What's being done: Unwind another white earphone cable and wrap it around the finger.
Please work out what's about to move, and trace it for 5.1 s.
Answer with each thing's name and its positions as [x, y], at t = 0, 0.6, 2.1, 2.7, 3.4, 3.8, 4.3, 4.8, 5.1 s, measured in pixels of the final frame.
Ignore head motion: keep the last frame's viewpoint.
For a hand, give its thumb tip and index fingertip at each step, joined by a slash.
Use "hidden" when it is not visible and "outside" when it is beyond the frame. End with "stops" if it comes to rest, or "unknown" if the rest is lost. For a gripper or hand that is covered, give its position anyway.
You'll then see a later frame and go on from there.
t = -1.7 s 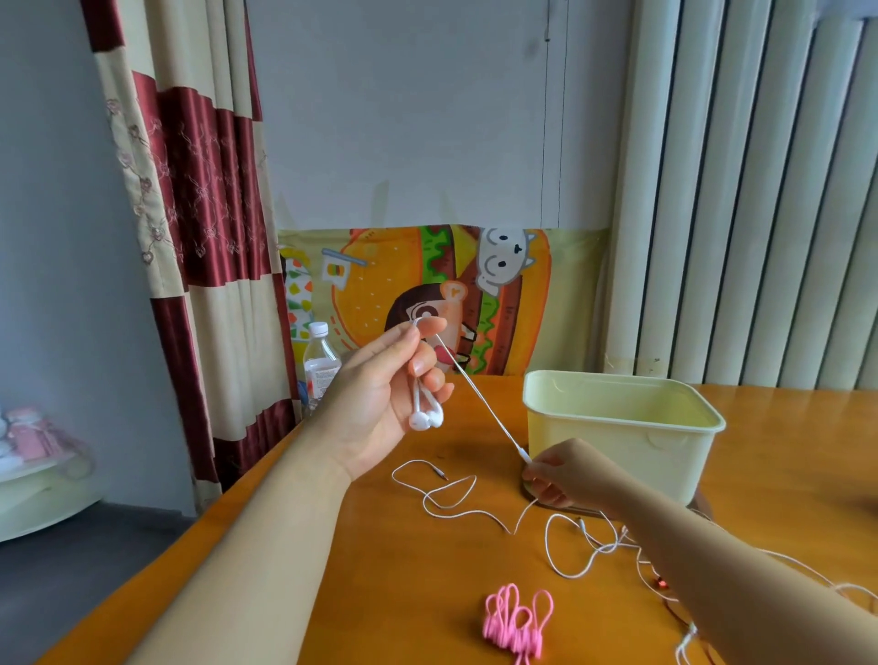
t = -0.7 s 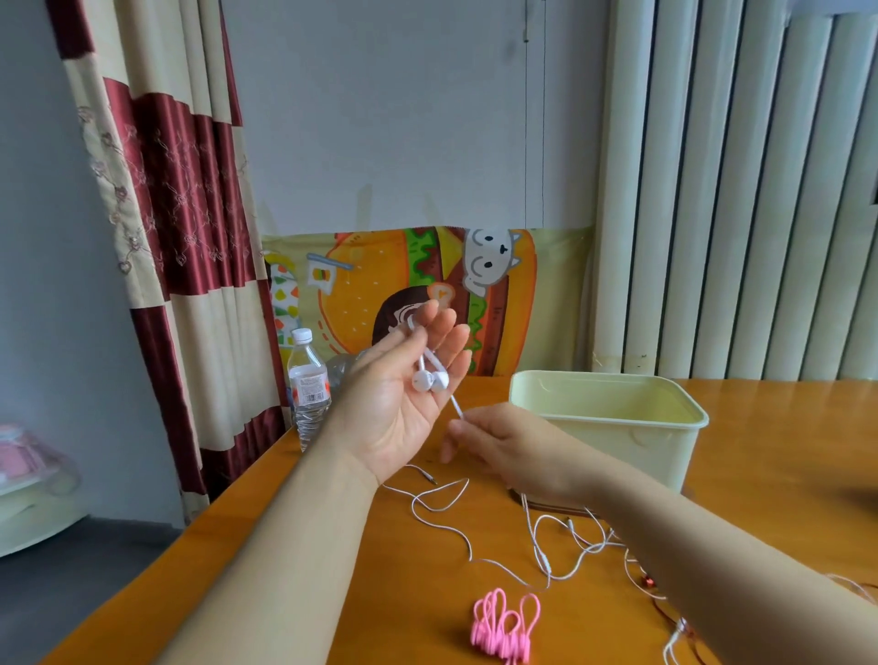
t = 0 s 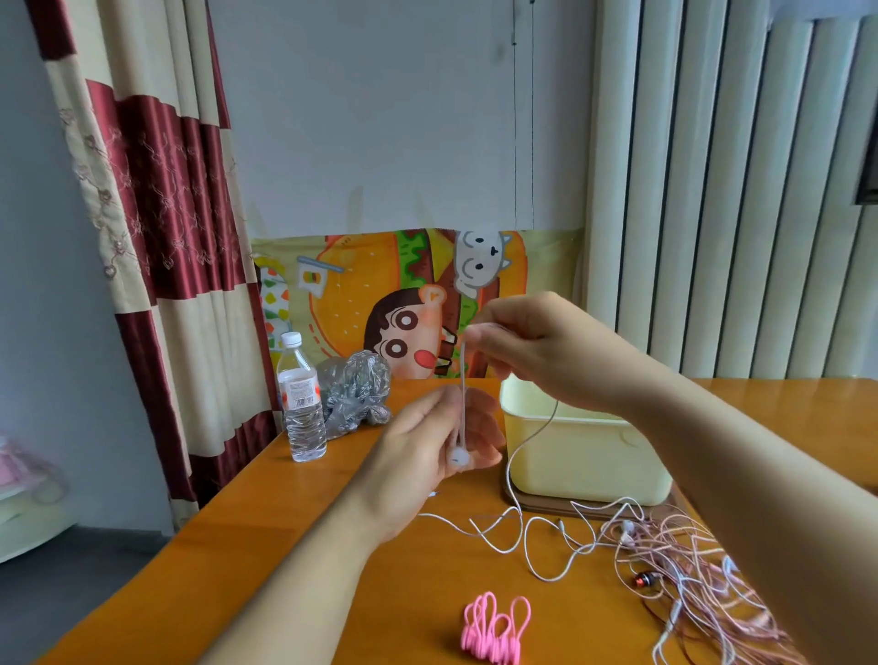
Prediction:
white earphones: [461, 432] [403, 384] [378, 406] [470, 443] [449, 433] [426, 377] [446, 396] [464, 407] [483, 421]
left hand: [463, 389]/[501, 409] [394, 341]/[422, 325] [354, 364]/[388, 351] [475, 401]/[515, 419] [447, 379]/[491, 420] [419, 345]/[457, 333] [444, 374]/[474, 359] [458, 369]/[489, 368] [470, 375]/[519, 395]
right hand: [460, 327]/[479, 363] [444, 443]/[457, 464] [482, 413]/[485, 451] [477, 321]/[485, 360] [451, 362]/[468, 393] [451, 424]/[453, 451] [450, 373]/[449, 406] [453, 345]/[451, 378] [482, 314]/[493, 349]

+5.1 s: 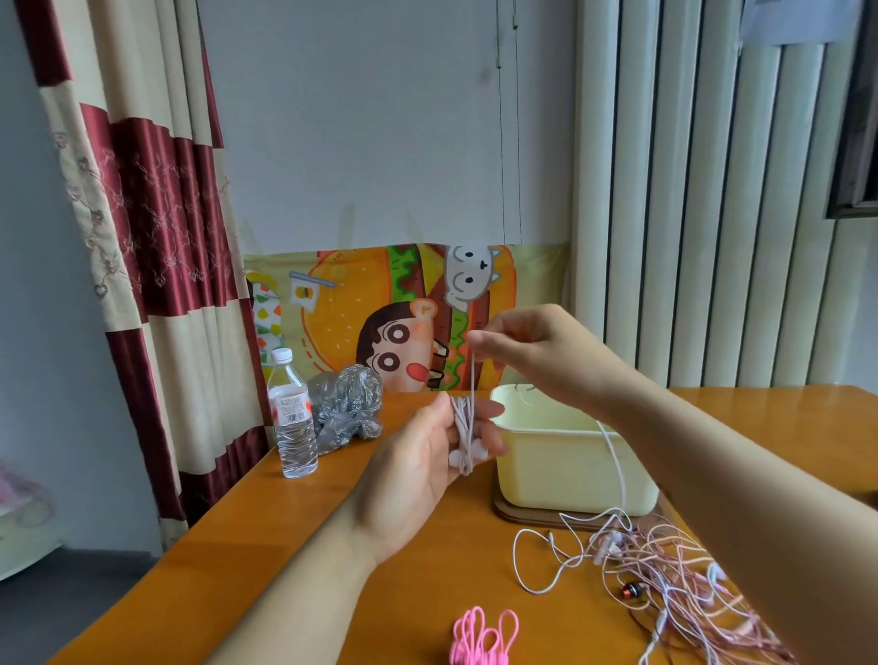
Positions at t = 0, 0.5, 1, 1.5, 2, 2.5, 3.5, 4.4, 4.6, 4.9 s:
white earphones: [465, 436] [408, 386] [429, 439] [453, 399] [461, 450] [440, 435] [440, 503] [465, 471] [476, 466] [490, 472]
left hand: [451, 391]/[500, 410] [377, 347]/[420, 332] [420, 399]/[464, 416] [422, 346]/[484, 358] [452, 401]/[500, 434] [430, 387]/[443, 418] [475, 445]/[465, 489] [483, 439]/[495, 465] [485, 441]/[489, 425] [489, 465]/[509, 443]
right hand: [462, 331]/[475, 365] [439, 442]/[451, 481] [463, 356]/[475, 402] [475, 396]/[493, 433] [455, 378]/[482, 411] [455, 411]/[441, 437] [460, 461]/[439, 447] [475, 443]/[473, 466] [485, 444]/[491, 469] [498, 446]/[504, 472]

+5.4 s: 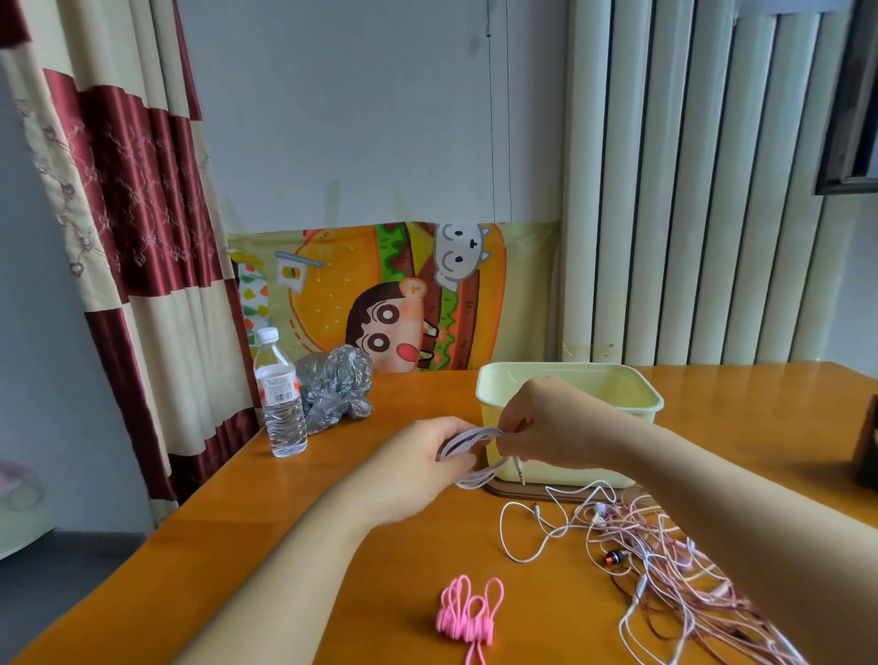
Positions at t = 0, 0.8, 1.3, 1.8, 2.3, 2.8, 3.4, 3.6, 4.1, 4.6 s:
white earphones: [472, 457] [475, 468] [483, 460] [488, 461] [483, 474] [478, 461] [481, 460] [468, 478] [448, 476] [447, 477]
left hand: [478, 449]/[500, 435] [476, 473]/[491, 454] [472, 478]/[490, 445] [472, 455]/[484, 438] [477, 468]/[484, 475] [473, 446]/[487, 449] [478, 470]/[481, 468] [506, 467]/[516, 460] [496, 459]/[499, 483] [479, 441]/[516, 464]
right hand: [491, 434]/[494, 446] [490, 436]/[485, 433] [493, 420]/[493, 436] [500, 424]/[500, 427] [494, 442]/[481, 431] [481, 434]/[489, 452] [490, 426]/[480, 426] [472, 430]/[452, 428] [473, 433]/[465, 432] [498, 438]/[503, 441]

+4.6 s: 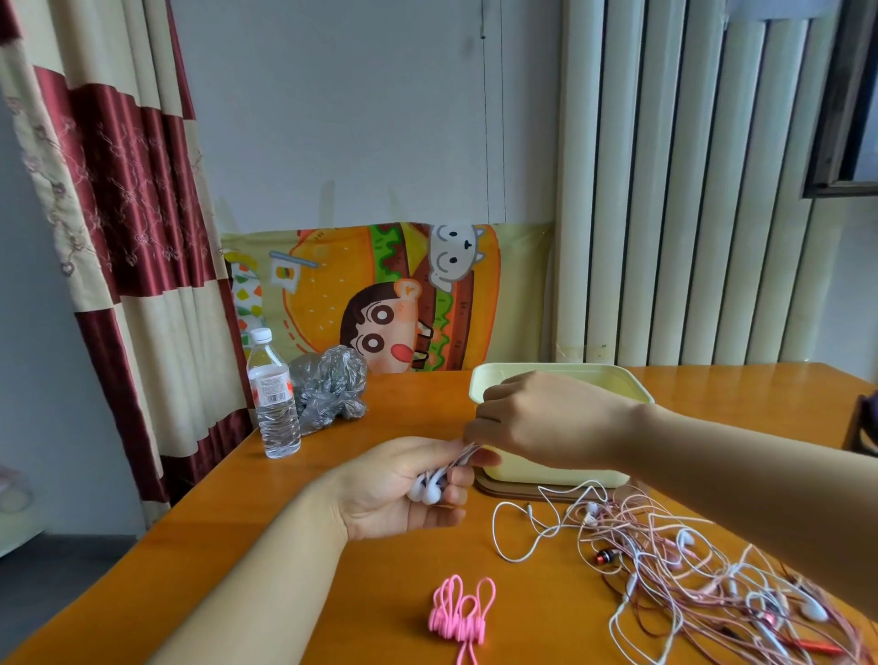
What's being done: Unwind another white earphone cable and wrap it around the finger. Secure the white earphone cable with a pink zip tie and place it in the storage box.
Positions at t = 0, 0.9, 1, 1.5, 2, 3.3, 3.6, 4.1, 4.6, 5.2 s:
white earphones: [439, 477] [424, 522] [426, 549] [476, 589] [463, 569] [497, 570] [474, 613] [497, 618] [467, 576] [518, 566]
pink cable tie: hidden hidden [474, 623] [485, 612] [519, 560] [488, 516] [476, 552] [444, 518] [479, 557] [508, 553]
left hand: [470, 442]/[507, 464] [419, 524]/[433, 556] [420, 553]/[441, 581] [464, 596]/[467, 620] [452, 575]/[469, 607] [498, 559]/[526, 583] [491, 565]/[499, 580] [517, 572]/[516, 586] [454, 541]/[489, 554] [524, 546]/[536, 581]
right hand: [489, 438]/[494, 441] [485, 553]/[496, 551] [481, 624]/[486, 614] [461, 632]/[477, 625] [504, 571]/[515, 588] [474, 473]/[473, 490] [458, 545]/[450, 548] [446, 510]/[441, 513] [485, 557]/[451, 545] [544, 578]/[535, 579]

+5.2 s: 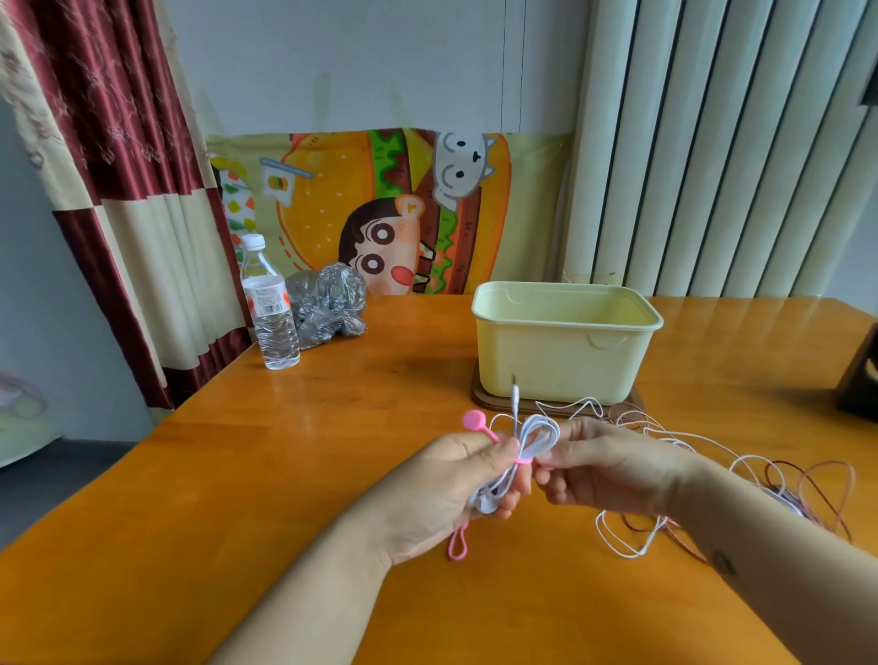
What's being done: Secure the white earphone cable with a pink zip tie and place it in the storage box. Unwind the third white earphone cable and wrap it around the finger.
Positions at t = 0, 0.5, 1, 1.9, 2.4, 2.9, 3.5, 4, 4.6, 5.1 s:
white earphones: [517, 459] [534, 494] [539, 472] [474, 413] [474, 422] [473, 433] [498, 397] [477, 402] [551, 297] hidden
pink cable tie: [508, 447] [523, 470] [520, 461] [489, 413] [485, 456] [493, 431] [507, 393] [494, 407] [560, 297] hidden
left hand: [524, 441]/[534, 474] [539, 441]/[540, 498] [533, 448]/[527, 463] [474, 394]/[490, 399] unknown
right hand: [543, 468]/[533, 473] [528, 451]/[514, 458] [549, 429]/[533, 444] [503, 424]/[495, 423] [496, 441]/[480, 436] [500, 431]/[484, 421] [506, 395]/[507, 386] [493, 412]/[493, 411] [566, 287]/[563, 283] [564, 329]/[552, 313]

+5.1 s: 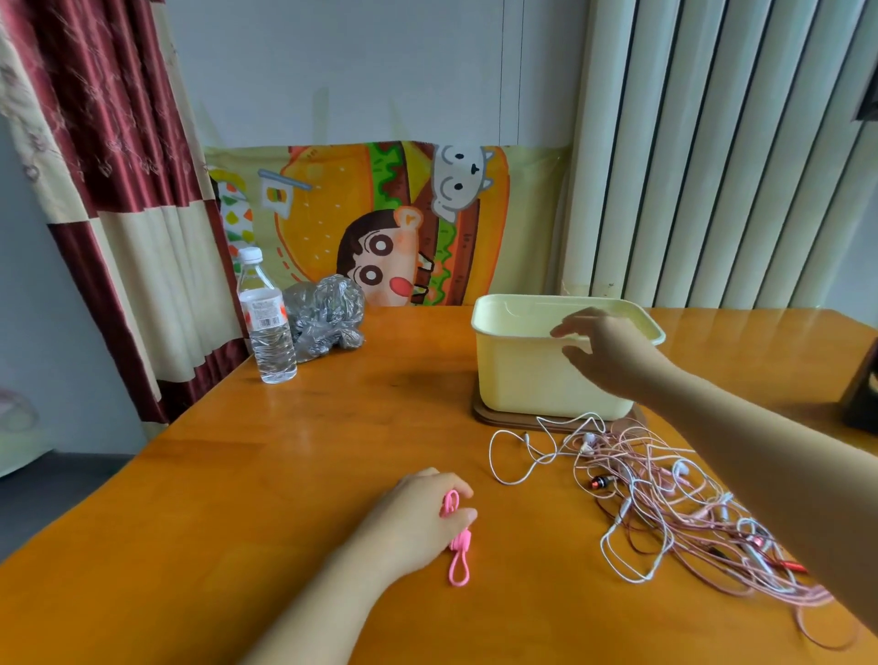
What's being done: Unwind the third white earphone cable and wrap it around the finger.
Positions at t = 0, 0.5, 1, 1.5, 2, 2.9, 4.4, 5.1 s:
white earphones: [624, 494] [624, 494] [619, 475] [609, 335] [476, 272] [401, 273] [428, 359] [476, 409]
tangled pile of pink earphones: [693, 510] [693, 510] [693, 510] [693, 510] [693, 510] [661, 497] [673, 511] [673, 511]
left hand: [475, 501]/[476, 483] [431, 452]/[437, 454] [528, 450]/[539, 456] [573, 324]/[599, 332] [411, 258]/[430, 255] [349, 245]/[367, 231] [371, 316]/[386, 306] [394, 421]/[377, 401]
right hand: [565, 344]/[552, 328] [631, 518]/[587, 516] [605, 484]/[598, 488] [573, 304]/[563, 297] [639, 333]/[615, 360] [573, 445]/[587, 445] [532, 376]/[537, 382] [486, 303]/[472, 341]

